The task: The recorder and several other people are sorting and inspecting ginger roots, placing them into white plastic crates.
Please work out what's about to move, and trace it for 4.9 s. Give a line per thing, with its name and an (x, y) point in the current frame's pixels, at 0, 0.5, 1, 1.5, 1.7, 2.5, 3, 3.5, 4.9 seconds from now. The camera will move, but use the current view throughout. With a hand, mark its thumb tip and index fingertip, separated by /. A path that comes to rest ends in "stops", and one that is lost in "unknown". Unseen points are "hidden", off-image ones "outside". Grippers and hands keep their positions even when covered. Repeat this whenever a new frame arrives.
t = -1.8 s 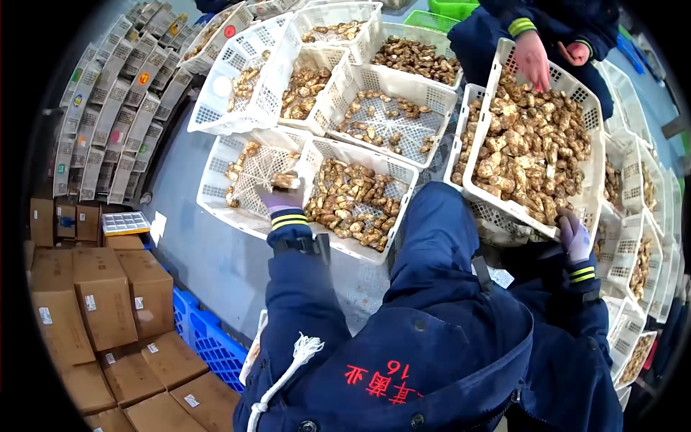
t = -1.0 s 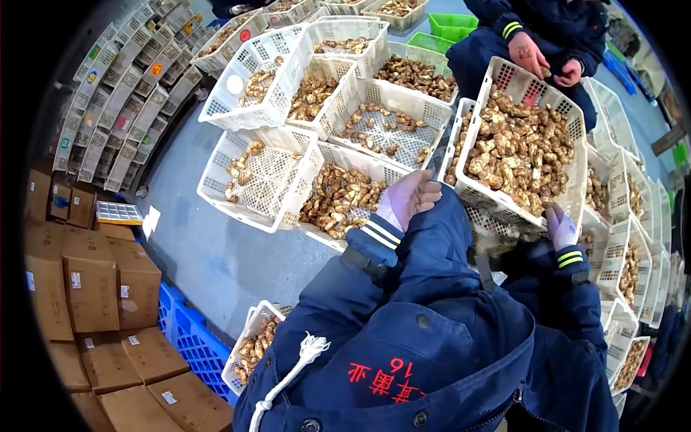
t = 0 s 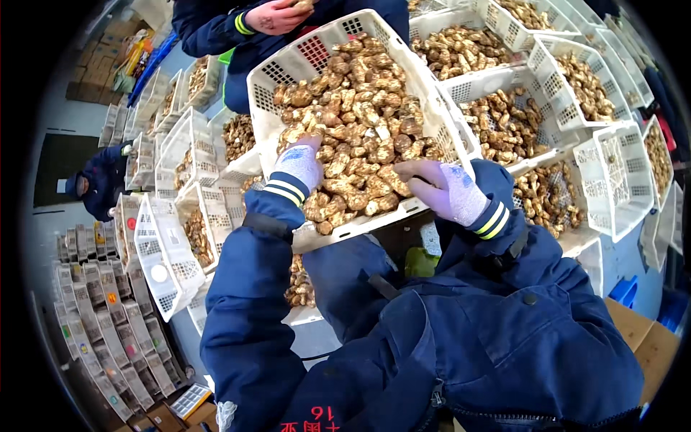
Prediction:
thick knobbly ginger root: hidden (331, 171) (357, 201) (369, 212) (367, 211) (202, 159) hidden hidden hidden
left hand: (318, 161)/(318, 142) (312, 173)/(328, 158) (322, 194)/(352, 186) (351, 206)/(355, 196) (329, 201)/(365, 195) (200, 169)/(215, 160) (346, 166)/(354, 152) (358, 208)/(380, 192) (315, 184)/(318, 170)
right hand: (415, 182)/(403, 169) (394, 176)/(384, 149) (373, 200)/(362, 170) (378, 208)/(363, 184) (388, 212)/(361, 183) (429, 175)/(413, 157) (443, 171)/(427, 151) (396, 205)/(379, 186) (427, 170)/(421, 144)

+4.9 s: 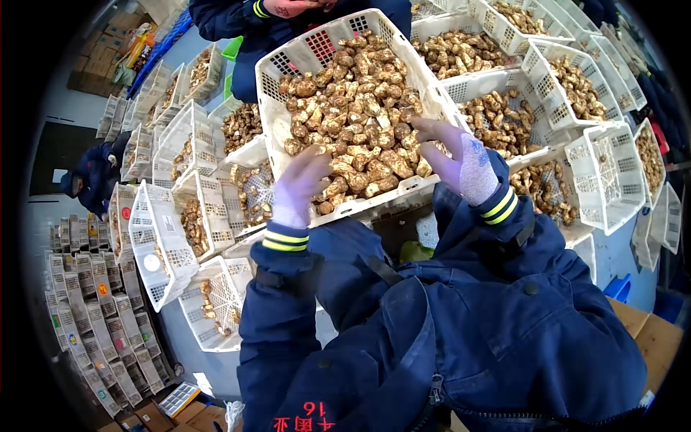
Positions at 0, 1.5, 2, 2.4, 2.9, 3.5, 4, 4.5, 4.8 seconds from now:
handful of ginger roots: hidden (360, 140) (369, 148) (364, 173) (276, 215) (187, 151) hidden hidden hidden
pale tapered ginger root: hidden hidden hidden hidden hidden hidden hidden (329, 127) (289, 92)
left hand: (318, 165)/(321, 154) (374, 154)/(374, 146) (370, 155)/(369, 143) (364, 179)/(370, 165) (262, 206)/(265, 191) (165, 160)/(179, 164) (360, 141)/(363, 126) (316, 120)/(315, 115) (267, 73)/(284, 65)
right hand: (427, 149)/(421, 126) (439, 163)/(432, 147) (443, 159)/(437, 142) (394, 177)/(383, 147) (417, 150)/(410, 123) (409, 160)/(405, 142) (423, 149)/(408, 131) (421, 149)/(409, 135) (427, 147)/(414, 132)

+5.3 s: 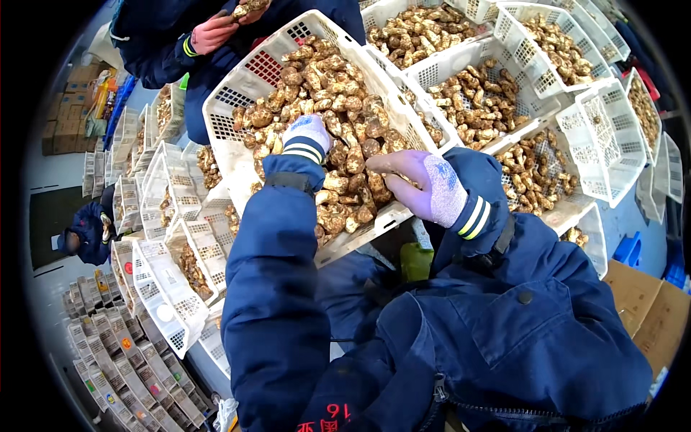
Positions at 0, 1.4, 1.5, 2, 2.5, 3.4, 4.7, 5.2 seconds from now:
large pale ginger root: hidden (305, 231) (317, 236) (338, 228) (334, 244) hidden hidden hidden
left hand: (323, 133)/(315, 130) (263, 217)/(273, 192) (283, 223)/(284, 194) (332, 247)/(352, 233) (318, 247)/(340, 235) (291, 191)/(280, 181) (281, 277)/(269, 255) (303, 214)/(290, 198)
right hand: (390, 179)/(374, 164) (330, 243)/(326, 238) (334, 240)/(331, 241) (364, 226)/(324, 195) (359, 213)/(338, 189) (383, 179)/(372, 165) (385, 178)/(369, 158) (386, 177)/(375, 159)

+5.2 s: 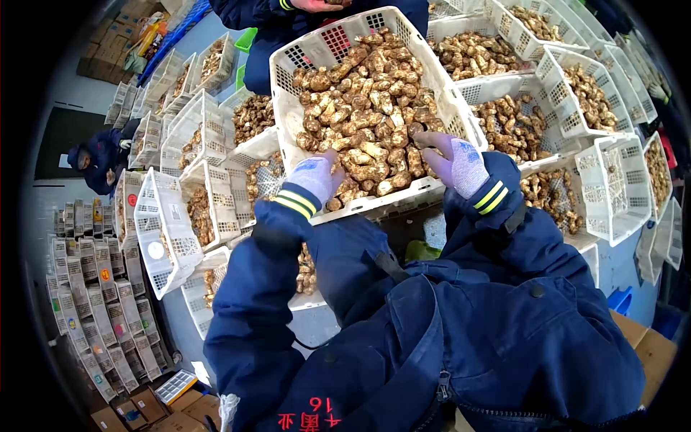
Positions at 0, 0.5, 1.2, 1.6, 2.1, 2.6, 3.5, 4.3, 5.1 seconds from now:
left hand: (341, 172)/(331, 156) (327, 175)/(326, 172) (353, 187)/(381, 184) (373, 197)/(387, 193) (317, 190)/(308, 163) (350, 164)/(348, 156) (406, 185)/(417, 180) (351, 185)/(341, 165) (368, 190)/(372, 169)
right hand: (429, 153)/(422, 138) (430, 153)/(422, 140) (408, 191)/(383, 167) (411, 185)/(381, 160) (428, 152)/(419, 137) (425, 157)/(415, 142) (436, 183)/(402, 156) (432, 155)/(421, 141) (429, 159)/(415, 145)

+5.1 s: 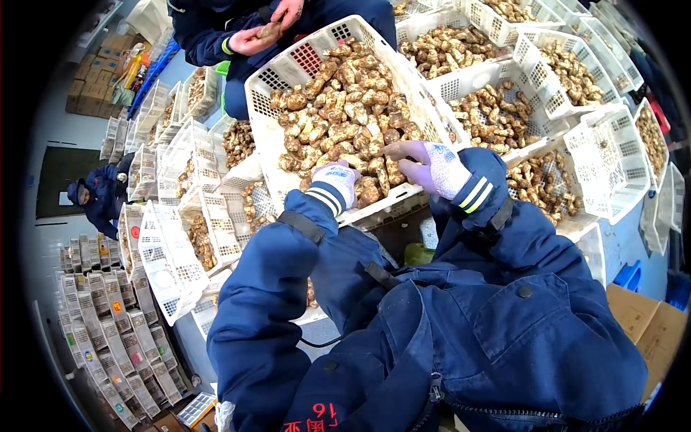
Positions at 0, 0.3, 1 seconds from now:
large bulb-headed ginger root: (366, 191) (354, 181) (334, 171)
left hand: (351, 203)/(354, 182) (344, 190)/(345, 174) (333, 192)/(331, 176)
right hand: (403, 165)/(388, 153) (404, 163)/(390, 151) (360, 201)/(354, 203)

